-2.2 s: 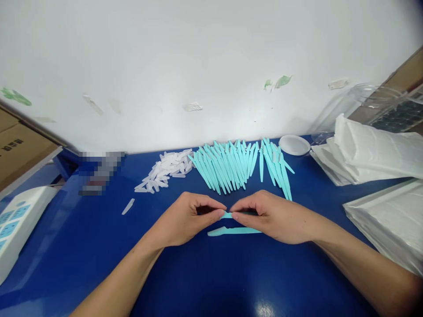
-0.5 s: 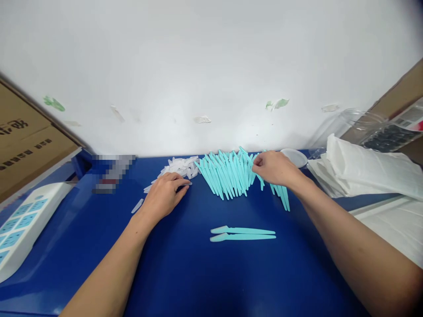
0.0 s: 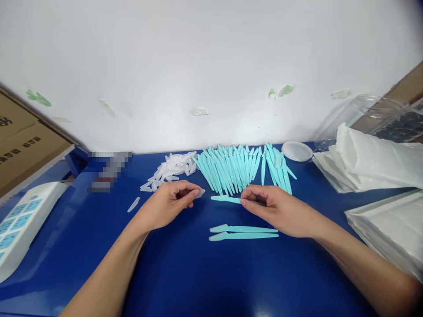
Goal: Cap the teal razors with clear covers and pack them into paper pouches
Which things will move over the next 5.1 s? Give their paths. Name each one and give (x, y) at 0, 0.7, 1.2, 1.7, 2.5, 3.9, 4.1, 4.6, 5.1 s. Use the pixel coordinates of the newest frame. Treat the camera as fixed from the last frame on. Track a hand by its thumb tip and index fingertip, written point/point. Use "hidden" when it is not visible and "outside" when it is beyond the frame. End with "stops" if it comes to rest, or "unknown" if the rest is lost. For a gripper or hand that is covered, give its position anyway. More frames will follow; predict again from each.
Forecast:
teal razor: (242, 201) (245, 208) (244, 217) (245, 233) stops
teal razor: hidden hidden hidden hidden hidden (244, 208) (245, 210) (245, 209) (244, 220)
clear razor cover: (200, 193) (217, 208) (219, 217) (218, 234) stops
clear razor cover: hidden hidden hidden hidden hidden (207, 205) (212, 208) (209, 206) (219, 216)
left hand: (200, 192)/(202, 194) (218, 205)/(221, 210) (225, 220)/(232, 215) (201, 189)/(204, 185) (186, 180)/(191, 179) (209, 204)/(212, 205) (215, 207)/(217, 208) (214, 207)/(215, 207) (222, 213)/(225, 217)
right hand: (242, 202)/(248, 211) (242, 208)/(246, 218) (244, 218)/(243, 226) (244, 167)/(248, 166) (243, 165)/(248, 168) (243, 209)/(249, 220) (243, 211)/(248, 221) (245, 211)/(248, 220) (238, 215)/(242, 229)

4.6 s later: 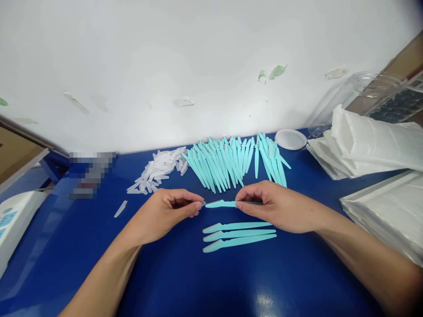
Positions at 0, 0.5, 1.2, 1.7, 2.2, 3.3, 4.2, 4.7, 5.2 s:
teal razor: (238, 204) (238, 216) (236, 234) stops
teal razor: hidden hidden hidden hidden (245, 179) (237, 200) (239, 219) (237, 229) (237, 229)
clear razor cover: (201, 204) (211, 215) (207, 237) stops
clear razor cover: hidden hidden hidden hidden hidden (205, 196) (213, 219) (210, 230) (210, 230)
clear razor cover: hidden hidden hidden hidden hidden (188, 176) (188, 176) (187, 176) (183, 193)
left hand: (204, 206)/(206, 205) (213, 211)/(218, 215) (194, 194)/(197, 192) (164, 186)/(170, 181) (182, 171)/(183, 170) (203, 193)/(197, 194) (215, 219)/(223, 221) (186, 182)/(190, 176) (181, 196)/(187, 193)
right hand: (237, 207)/(242, 217) (230, 213)/(236, 226) (239, 189)/(244, 195) (231, 166)/(234, 168) (240, 175)/(244, 175) (236, 201)/(252, 212) (234, 217)/(233, 224) (230, 171)/(235, 172) (238, 165)/(239, 167)

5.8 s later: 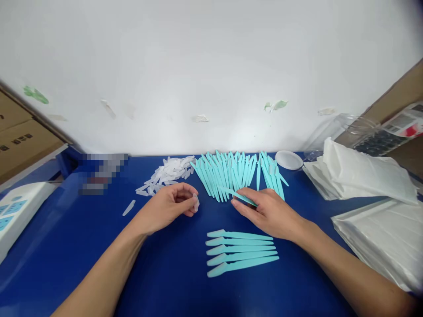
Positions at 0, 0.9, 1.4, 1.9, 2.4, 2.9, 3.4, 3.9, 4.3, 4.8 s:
teal razor: (245, 199) (243, 211) (243, 216) (240, 223) (240, 227) (242, 235) stops
clear razor cover: (196, 203) (213, 205) (217, 215) (215, 228) (215, 227) (218, 230) (216, 233) stops
left hand: (199, 200)/(199, 198) (212, 207)/(214, 208) (221, 216)/(222, 220) (220, 222)/(223, 222) (221, 233)/(224, 229) (220, 230)/(224, 223) (222, 244)/(229, 237) (183, 181)/(182, 184) (174, 176)/(174, 180) (187, 181)/(187, 176)
right hand: (234, 205)/(241, 208) (237, 213)/(234, 214) (234, 220)/(229, 215) (237, 222)/(233, 227) (243, 233)/(238, 232) (249, 220)/(244, 219) (250, 205)/(248, 206) (251, 183)/(252, 189) (232, 176)/(236, 176) (240, 177)/(241, 183)

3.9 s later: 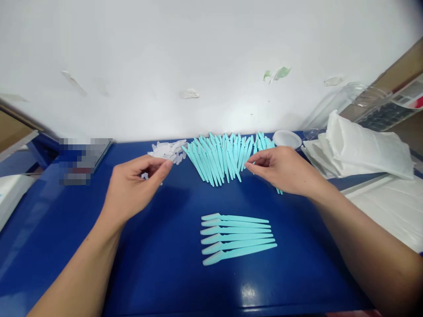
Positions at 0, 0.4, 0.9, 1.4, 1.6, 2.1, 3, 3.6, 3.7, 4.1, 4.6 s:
teal razor: hidden hidden hidden (238, 180) (230, 190) (233, 188) (238, 207) (235, 215) stops
clear razor cover: hidden hidden hidden (182, 176) (193, 183) (194, 181) (213, 206) (209, 214) stops
clear razor cover: hidden hidden hidden hidden hidden hidden (168, 190) (168, 190) (168, 190) (164, 192) (190, 183)
left hand: (171, 167)/(171, 169) (162, 162)/(162, 166) (179, 166)/(179, 162) (183, 180)/(185, 179) (190, 177)/(190, 181) (192, 179)/(194, 175) (213, 204)/(219, 209) (191, 186)/(194, 186) (178, 174)/(180, 173) (170, 194)/(174, 190) (191, 183)/(196, 181)
right hand: (247, 166)/(248, 172) (226, 159)/(231, 160) (235, 160)/(236, 166) (235, 182)/(239, 187) (229, 189)/(233, 197) (233, 186)/(238, 195) (235, 205)/(236, 216) (232, 184)/(237, 193) (230, 170)/(235, 175) (231, 161)/(232, 166) (236, 188)/(240, 199)

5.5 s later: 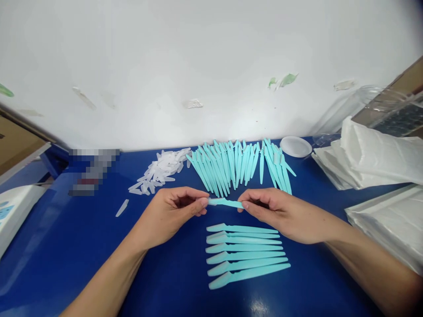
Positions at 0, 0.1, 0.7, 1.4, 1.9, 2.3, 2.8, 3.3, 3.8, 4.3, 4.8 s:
teal razor: (241, 205) (241, 205) (241, 203) (241, 211) (241, 204) (240, 215) (243, 217) (243, 216) (244, 219) (242, 226) (242, 226)
clear razor cover: (210, 202) (213, 202) (210, 199) (215, 206) (208, 202) (215, 216) (216, 218) (216, 216) (218, 219) (215, 225) (215, 225)
left hand: (207, 202)/(208, 200) (213, 205)/(214, 200) (206, 198)/(205, 206) (211, 202)/(209, 212) (208, 199)/(206, 210) (216, 213)/(216, 224) (222, 236)/(224, 213) (220, 239)/(222, 211) (222, 240)/(226, 225) (199, 200)/(201, 193) (167, 184)/(173, 181)
right hand: (241, 209)/(244, 218) (240, 210)/(244, 219) (243, 206)/(247, 217) (240, 213)/(244, 224) (243, 208)/(245, 217) (239, 213)/(238, 224) (241, 237)/(233, 212) (244, 238)/(234, 210) (249, 238)/(237, 219) (238, 191)/(241, 194) (234, 165)/(237, 169)

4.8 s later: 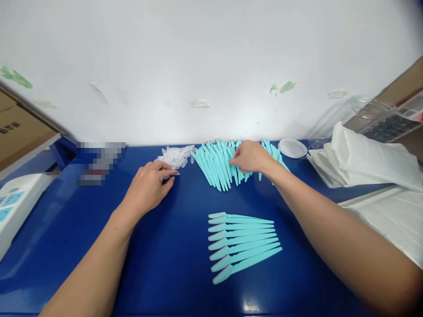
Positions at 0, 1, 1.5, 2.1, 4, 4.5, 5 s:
teal razor: hidden (244, 193) (243, 197) (244, 196) (241, 208) (244, 213) (242, 213)
clear razor cover: (174, 173) (191, 183) (207, 194) (216, 194) (219, 208) (222, 211) (220, 215)
white paper pouch: (390, 220) (390, 220) (390, 220) (390, 220) (390, 220) (422, 236) (396, 237)
left hand: (173, 177)/(178, 175) (192, 186)/(194, 184) (209, 194)/(212, 188) (211, 191)/(208, 190) (221, 209)/(223, 210) (226, 211)/(223, 213) (248, 219)/(241, 203)
right hand: (236, 162)/(238, 166) (245, 195)/(251, 205) (242, 199)/(244, 209) (243, 200)/(245, 209) unknown

